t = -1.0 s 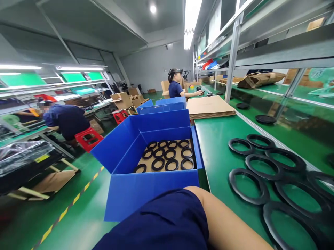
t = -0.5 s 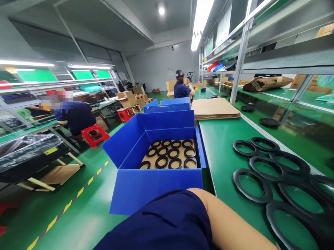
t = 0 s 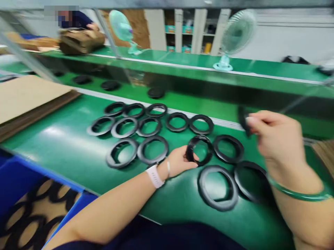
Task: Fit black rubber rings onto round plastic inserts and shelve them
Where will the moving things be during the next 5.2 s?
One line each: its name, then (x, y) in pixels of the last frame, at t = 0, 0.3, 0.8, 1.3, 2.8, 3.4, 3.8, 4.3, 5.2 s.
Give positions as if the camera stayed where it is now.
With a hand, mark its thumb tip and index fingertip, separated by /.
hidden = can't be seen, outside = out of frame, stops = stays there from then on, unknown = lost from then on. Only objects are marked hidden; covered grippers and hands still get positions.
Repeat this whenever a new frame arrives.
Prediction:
black rubber ring: (199, 151) (202, 150) (200, 145) (201, 146) (201, 147) (203, 143) (203, 148) (203, 150) (208, 145)
round black plastic insert: hidden (212, 139) (206, 145) (205, 145) (202, 147) (203, 143) (202, 148) (202, 150) (208, 145)
left hand: (199, 166)/(197, 159) (200, 166)/(195, 156) (201, 162)/(192, 147) (202, 162)/(192, 148) (199, 164)/(191, 150) (200, 161)/(189, 146) (199, 164)/(188, 144) (197, 160)/(188, 144) (190, 151)/(186, 141)

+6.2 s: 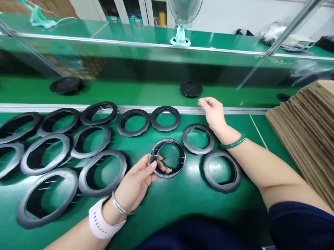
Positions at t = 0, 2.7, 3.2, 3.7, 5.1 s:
black rubber ring: (168, 158) hidden hidden (162, 155) (157, 151)
round black plastic insert: (283, 97) hidden (249, 92) (240, 92) (155, 153)
right hand: (200, 98)/(199, 101) (255, 93)/(259, 95) (251, 90)/(253, 91) (242, 88)/(243, 89) (160, 154)/(162, 156)

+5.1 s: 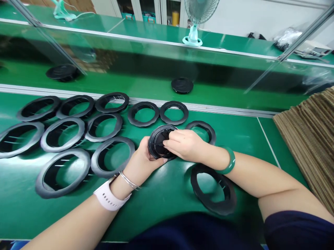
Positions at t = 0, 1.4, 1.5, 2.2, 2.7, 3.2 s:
black rubber ring: (163, 142) (165, 144) (164, 144) (164, 149) (163, 148) (215, 87)
round black plastic insert: (164, 142) (165, 144) (165, 144) (164, 150) (163, 147) (216, 85)
left hand: (168, 158)/(157, 141) (169, 160)/(158, 142) (169, 160)/(159, 142) (166, 156)/(156, 140) (159, 148)/(154, 139) (160, 150)/(153, 137)
right hand: (167, 144)/(169, 147) (169, 144)/(161, 139) (168, 145)/(161, 141) (168, 137)/(170, 134) (165, 152)/(167, 136) (213, 94)/(219, 85)

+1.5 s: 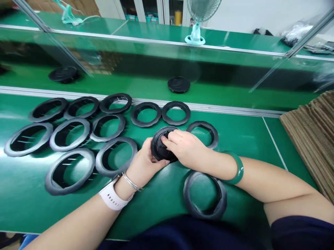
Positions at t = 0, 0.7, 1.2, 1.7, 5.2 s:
black rubber ring: (166, 144) (167, 150) (165, 148) (217, 87) hidden
round black plastic insert: (166, 144) (167, 150) (165, 148) (217, 85) hidden
black rubber ring: (176, 113) (176, 113) (176, 113) (176, 113) (171, 141)
left hand: (171, 160)/(161, 142) (167, 157)/(158, 140) (160, 148)/(156, 139) (161, 150)/(155, 137) (163, 164)/(164, 149)
right hand: (170, 145)/(163, 141) (170, 137)/(172, 135) (167, 152)/(169, 136) (215, 93)/(222, 84) unknown

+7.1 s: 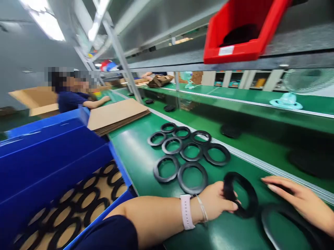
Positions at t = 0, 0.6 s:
black rubber ring: (241, 195) (235, 185)
left hand: (246, 213)/(234, 195) (240, 201)/(226, 183)
right hand: (269, 185)/(262, 180) (306, 174)/(300, 170)

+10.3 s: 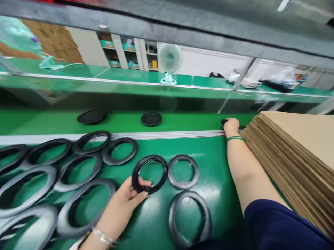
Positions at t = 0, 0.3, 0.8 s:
round black plastic insert: (225, 123) (216, 123) (147, 166)
right hand: (224, 121)/(225, 120) (217, 123)/(218, 123) (149, 164)/(148, 165)

